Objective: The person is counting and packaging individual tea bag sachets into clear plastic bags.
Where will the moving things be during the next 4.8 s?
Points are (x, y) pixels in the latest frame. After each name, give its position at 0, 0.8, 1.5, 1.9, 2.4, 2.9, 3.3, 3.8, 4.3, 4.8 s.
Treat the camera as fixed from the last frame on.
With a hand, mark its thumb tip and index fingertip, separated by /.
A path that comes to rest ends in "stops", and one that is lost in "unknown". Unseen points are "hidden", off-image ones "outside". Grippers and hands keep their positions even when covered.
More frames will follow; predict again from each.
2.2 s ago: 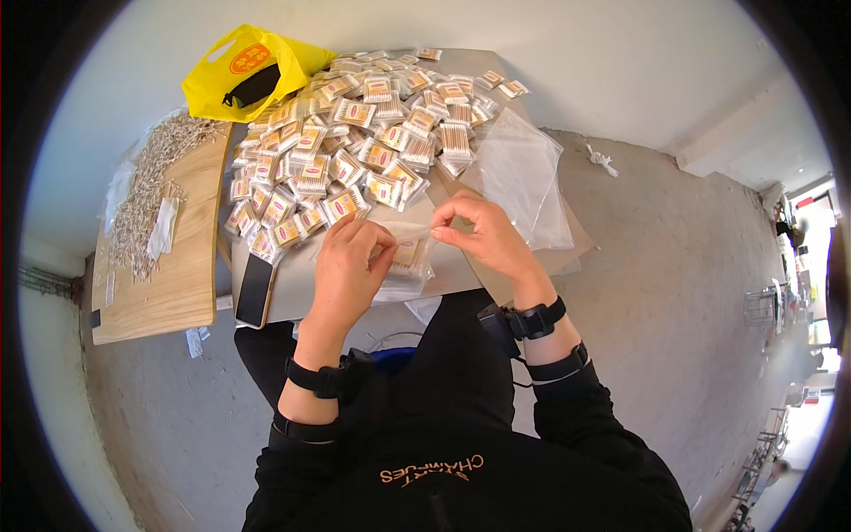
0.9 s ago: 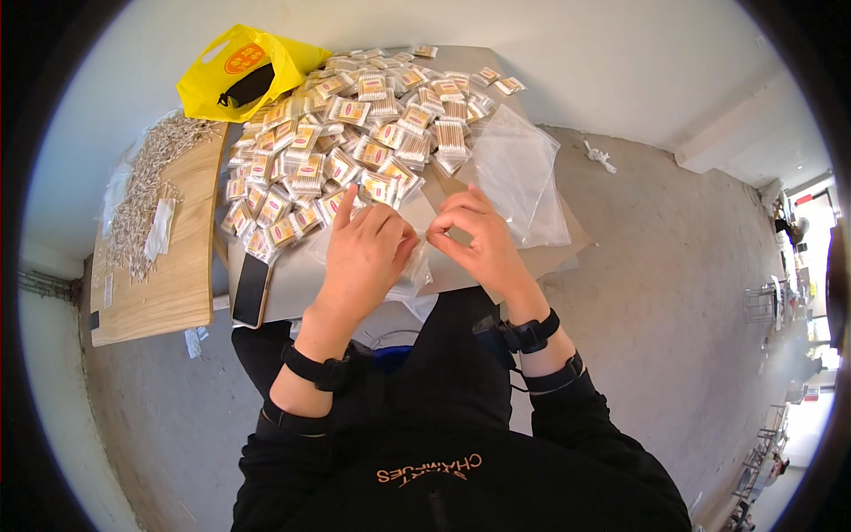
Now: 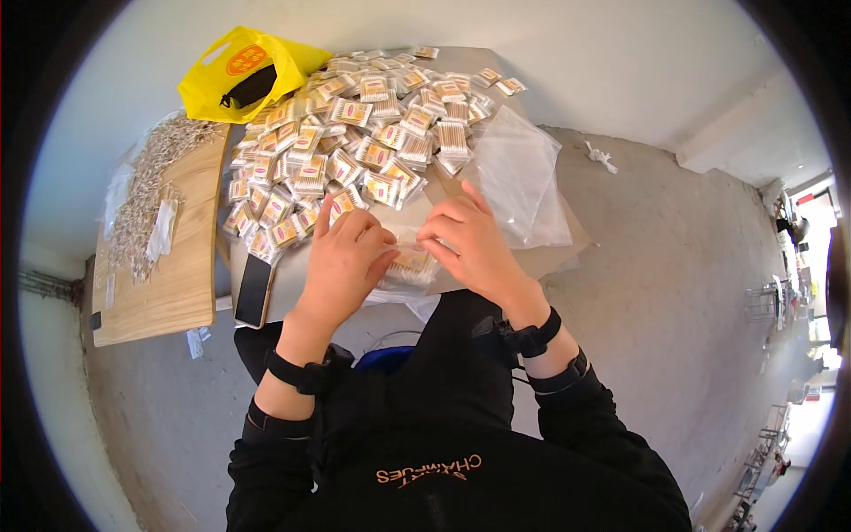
left hand: (387, 249)/(384, 245) (370, 261)/(362, 244) (380, 263)/(377, 258) (372, 268)/(363, 264) (380, 266)/(376, 252) (396, 260)/(390, 254) (389, 264)/(386, 259) stops
right hand: (424, 243)/(428, 244) (421, 243)/(422, 242) (433, 243)/(434, 242) (419, 243)/(418, 244) (415, 243)/(416, 243) (416, 250)/(416, 247) (417, 253)/(415, 249) (428, 248)/(427, 247) (413, 253)/(412, 251) (408, 257)/(407, 253)

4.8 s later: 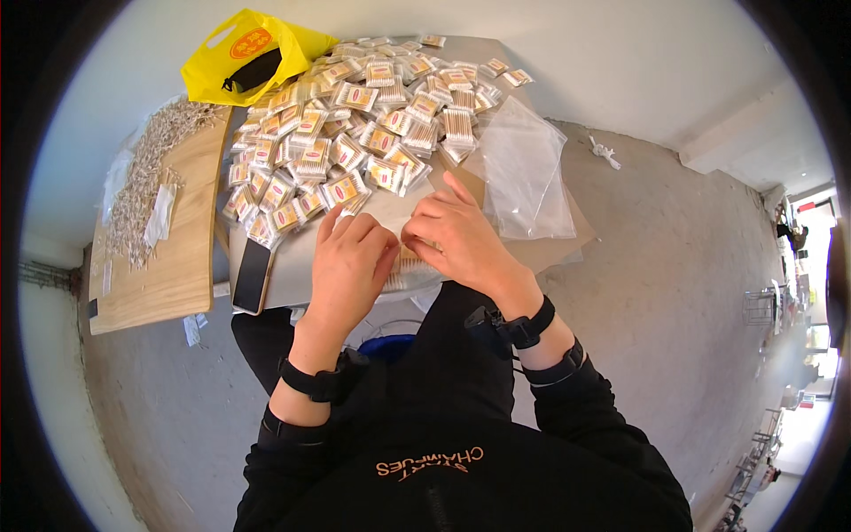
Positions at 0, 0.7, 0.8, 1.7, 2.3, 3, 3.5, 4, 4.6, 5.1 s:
left hand: (392, 248)/(389, 245) (387, 248)/(380, 247) (388, 248)/(380, 248) (388, 248)/(380, 247) (386, 250)/(381, 251) (367, 259)/(360, 256) (335, 273)/(332, 267) (350, 266)/(345, 254) (374, 254)/(369, 249) (373, 255)/(370, 251)
right hand: (414, 243)/(413, 239) (412, 242)/(413, 239) (411, 242)/(412, 241) (408, 244)/(408, 240) (406, 244)/(408, 240) (418, 244)/(415, 241) (413, 249)/(409, 245) (416, 241)/(410, 239) (401, 245)/(400, 243) (394, 248)/(396, 246)

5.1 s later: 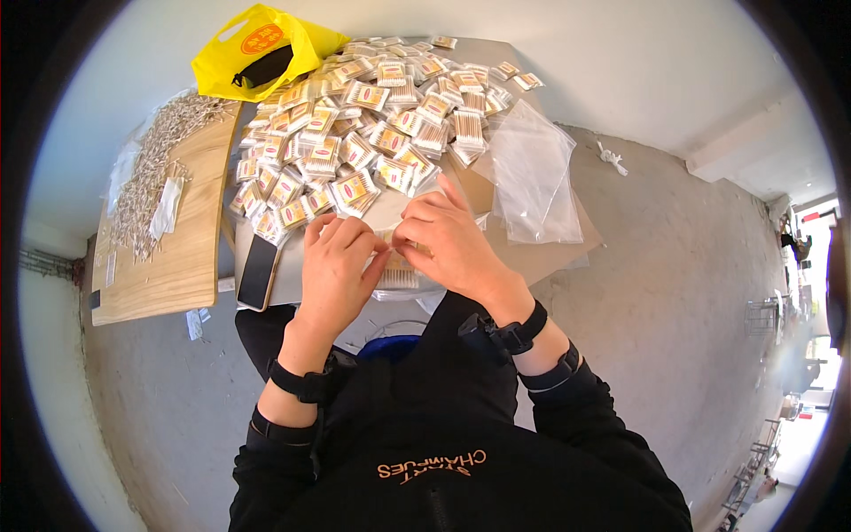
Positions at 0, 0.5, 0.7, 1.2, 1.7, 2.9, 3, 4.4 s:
clear plastic bag filled with packets: (402, 267) (401, 268) (402, 268) (400, 271) (398, 264) (398, 238) (394, 239) (175, 272)
left hand: (383, 254)/(379, 250) (382, 253)/(377, 250) (370, 263)/(360, 261) (321, 278)/(316, 277) (378, 256)/(372, 236) (403, 287)/(372, 227) (403, 286)/(374, 228) (238, 329)/(240, 320)
right hand: (403, 248)/(406, 246) (399, 246)/(401, 245) (406, 253)/(406, 250) (409, 254)/(409, 251) (410, 239)/(410, 237) (424, 199)/(424, 192) (425, 199)/(427, 191) (496, 216)/(521, 206)

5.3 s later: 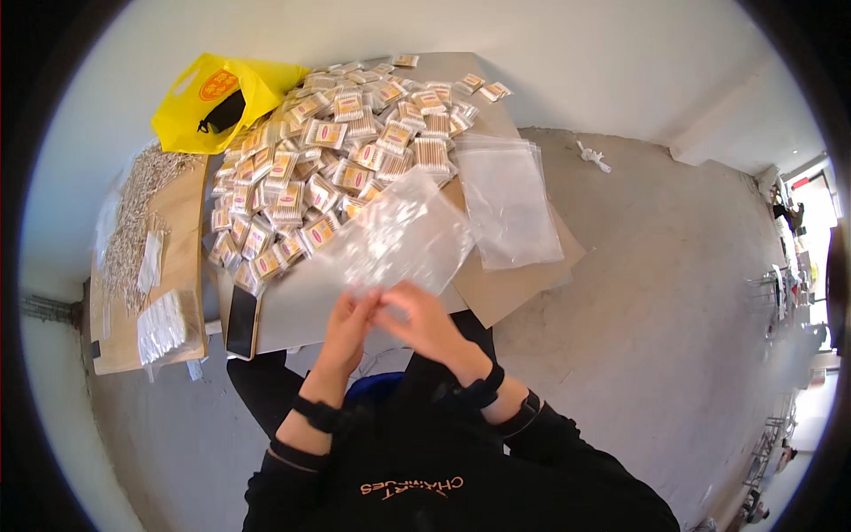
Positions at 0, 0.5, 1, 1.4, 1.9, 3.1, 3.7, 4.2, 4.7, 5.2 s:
clear plastic zip bag: (399, 239) (314, 314) (294, 305) (270, 328) (266, 350) (295, 324) (315, 327) (293, 349) (311, 315) (300, 320)
left hand: (364, 292)/(366, 282) (299, 331)/(306, 311) (247, 337)/(232, 329) (338, 325)/(337, 322) (328, 331)/(334, 334) (326, 342)/(314, 326) (334, 346)/(305, 299) (153, 183)/(118, 150) (245, 332)/(212, 279) (249, 330)/(208, 277)
right hand: (388, 302)/(392, 294) (397, 282)/(392, 292) (393, 286)/(389, 288) (344, 333)/(347, 326) (345, 331)/(346, 334) (379, 297)/(384, 273) (390, 292)/(384, 283) (396, 308)/(391, 302) (400, 298)/(398, 289) (395, 295)/(392, 289)

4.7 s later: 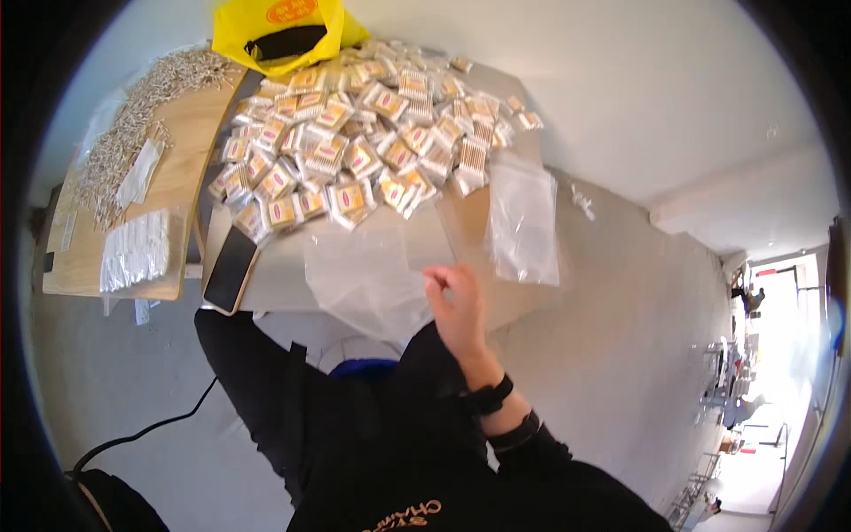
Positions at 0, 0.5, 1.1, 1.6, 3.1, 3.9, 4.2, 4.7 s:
clear plastic zip bag: (367, 277) (359, 283) (365, 279) (354, 273) (343, 307) (341, 312) (346, 306) (356, 321)
small stack of yellow-labelled packets: (281, 211) (281, 211) (281, 211) (281, 211) (268, 216) (257, 223) (310, 213) (251, 274)
left hand: (299, 277)/(269, 199) (312, 274)/(268, 195) (318, 315)/(308, 303) (331, 323)/(329, 319) (334, 334)/(333, 324) (332, 332)/(331, 321) (331, 333)/(331, 322) (331, 342)/(331, 331)
right hand: (430, 283)/(429, 274) (427, 279)/(426, 273) (397, 308)/(396, 294) (394, 298)/(384, 285) (298, 228)/(281, 203) (270, 242)/(287, 208) (326, 228)/(334, 224) (280, 286)/(282, 260)

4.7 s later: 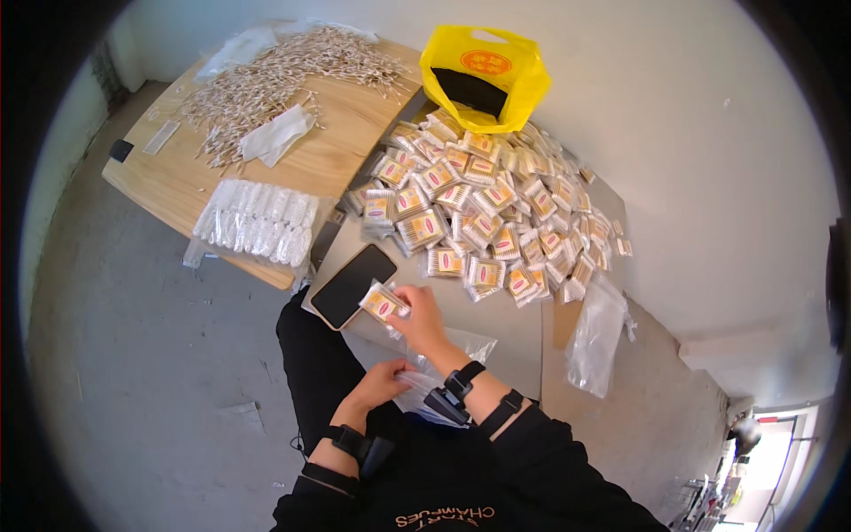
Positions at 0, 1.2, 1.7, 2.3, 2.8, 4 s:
clear plastic zip bag: (443, 375) (446, 331) (439, 332) (462, 347) stops
small stack of yellow-labelled packets: (384, 305) (532, 355) (516, 350) (483, 382) (487, 361) (467, 335)
left hand: (412, 385)/(415, 375) (430, 352)/(424, 341) (420, 349)/(415, 338) (457, 366)/(456, 354) (462, 397)/(456, 388) (462, 413)/(433, 362)
right hand: (388, 318)/(398, 296) (516, 362)/(530, 341) (502, 356)/(516, 346) (462, 390)/(467, 372) (478, 348)/(468, 342) (443, 341)/(449, 321)

